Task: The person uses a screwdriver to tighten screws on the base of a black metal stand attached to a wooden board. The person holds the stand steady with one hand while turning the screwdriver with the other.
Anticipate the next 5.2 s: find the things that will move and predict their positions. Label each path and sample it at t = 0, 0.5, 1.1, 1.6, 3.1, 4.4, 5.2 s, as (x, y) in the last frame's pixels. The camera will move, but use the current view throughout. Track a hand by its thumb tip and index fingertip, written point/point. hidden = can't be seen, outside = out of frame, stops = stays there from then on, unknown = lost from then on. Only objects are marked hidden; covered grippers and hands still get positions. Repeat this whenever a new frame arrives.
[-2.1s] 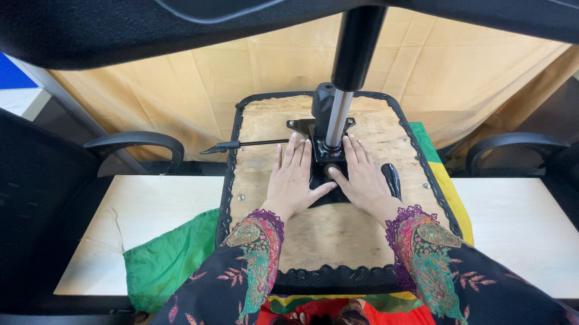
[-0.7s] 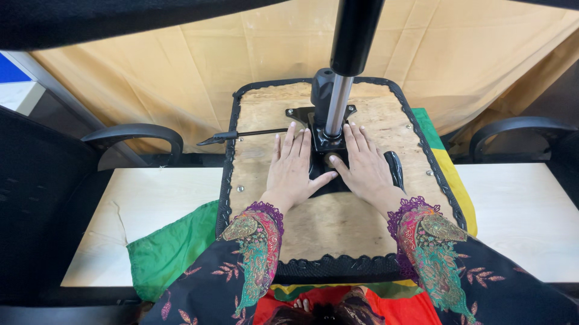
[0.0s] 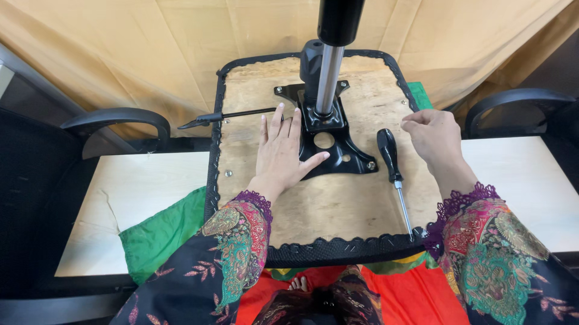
black-handled screwdriver: (395, 175) (394, 178) (400, 157) (405, 43) (361, 24) (357, 21) (360, 25)
left hand: (328, 156)/(294, 110) (328, 157)/(294, 111) (332, 155)/(296, 110) (336, 122)/(300, 90) (336, 105)/(319, 95) stops
right hand: (406, 123)/(408, 122) (376, 151)/(396, 142) (394, 117)/(403, 110) (428, 16)/outside (374, 9)/outside outside outside

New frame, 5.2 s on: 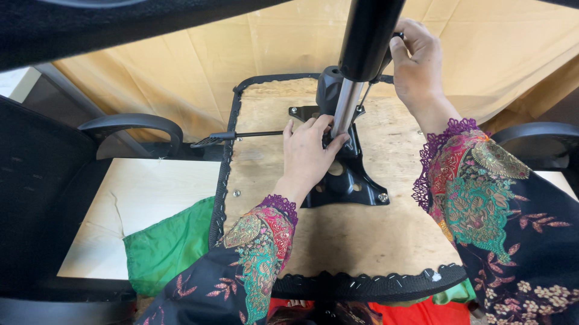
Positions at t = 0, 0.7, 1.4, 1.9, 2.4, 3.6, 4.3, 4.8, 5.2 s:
right hand: (389, 40)/(383, 31) (390, 39)/(397, 27) (383, 44)/(385, 39) (382, 49)/(385, 37) (379, 48)/(384, 40) (391, 45)/(393, 35) (399, 50)/(394, 36) (396, 48)/(392, 34) (389, 51)/(388, 39)

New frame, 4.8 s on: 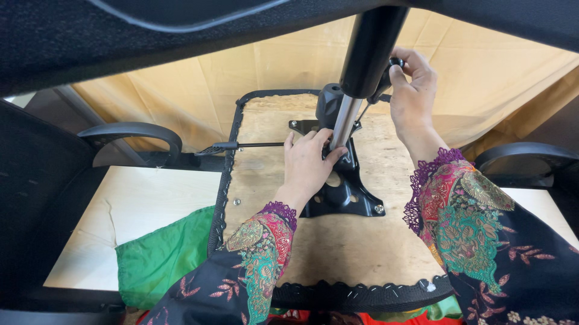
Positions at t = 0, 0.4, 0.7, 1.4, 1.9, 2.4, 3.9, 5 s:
right hand: (391, 69)/(386, 56) (384, 72)/(384, 61) (389, 68)/(386, 57) (386, 70)/(389, 59) (384, 70)/(388, 62) (392, 68)/(390, 59) (384, 75)/(384, 65) (386, 78)/(387, 74)

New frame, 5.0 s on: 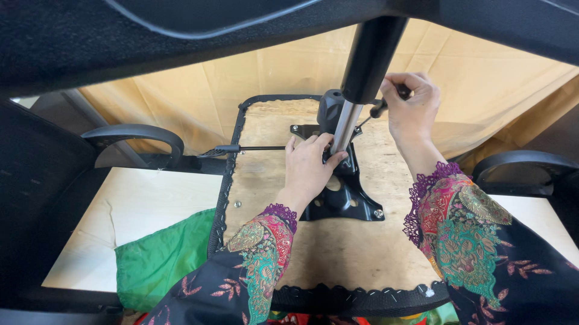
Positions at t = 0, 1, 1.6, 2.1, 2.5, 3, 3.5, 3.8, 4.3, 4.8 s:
right hand: (386, 84)/(387, 80) (396, 95)/(408, 73) (397, 86)/(394, 67) (382, 79)/(380, 71) (380, 78)/(383, 67) (381, 81)/(381, 75) (389, 86)/(389, 64) (383, 88)/(386, 68) (383, 83)/(387, 64) (385, 82)/(385, 66)

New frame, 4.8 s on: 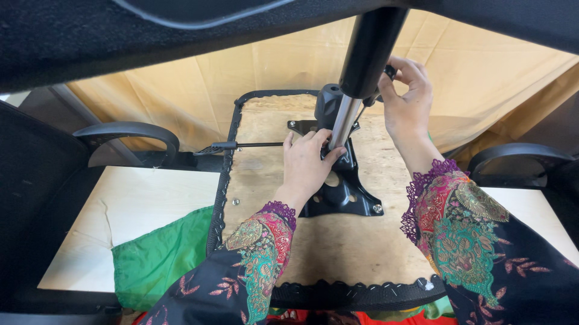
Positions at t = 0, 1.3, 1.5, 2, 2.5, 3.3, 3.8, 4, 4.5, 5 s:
right hand: (383, 76)/(384, 60) (384, 81)/(387, 65) (383, 84)/(383, 69) (385, 84)/(385, 72) (380, 78)/(382, 65) (380, 76)/(380, 69) (381, 77)/(383, 67) (384, 77)/(382, 64) (382, 80)/(382, 69) (383, 93)/(389, 67)

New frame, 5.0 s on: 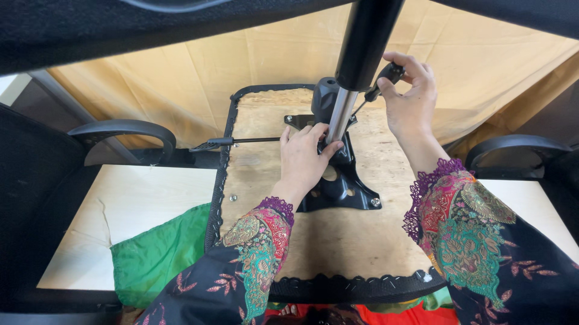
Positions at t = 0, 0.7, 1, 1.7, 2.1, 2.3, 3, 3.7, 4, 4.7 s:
black-handled screwdriver: (375, 91) (390, 151) (383, 155) hidden hidden hidden hidden hidden hidden (383, 147)
right hand: (382, 83)/(389, 57) (393, 172)/(411, 170) (383, 176)/(397, 175) (354, 115)/(361, 113) (350, 113)/(357, 115) (344, 109)/(350, 108) (348, 109)/(355, 107) (348, 113)/(355, 112) (351, 113)/(357, 114) (351, 116)/(351, 110)

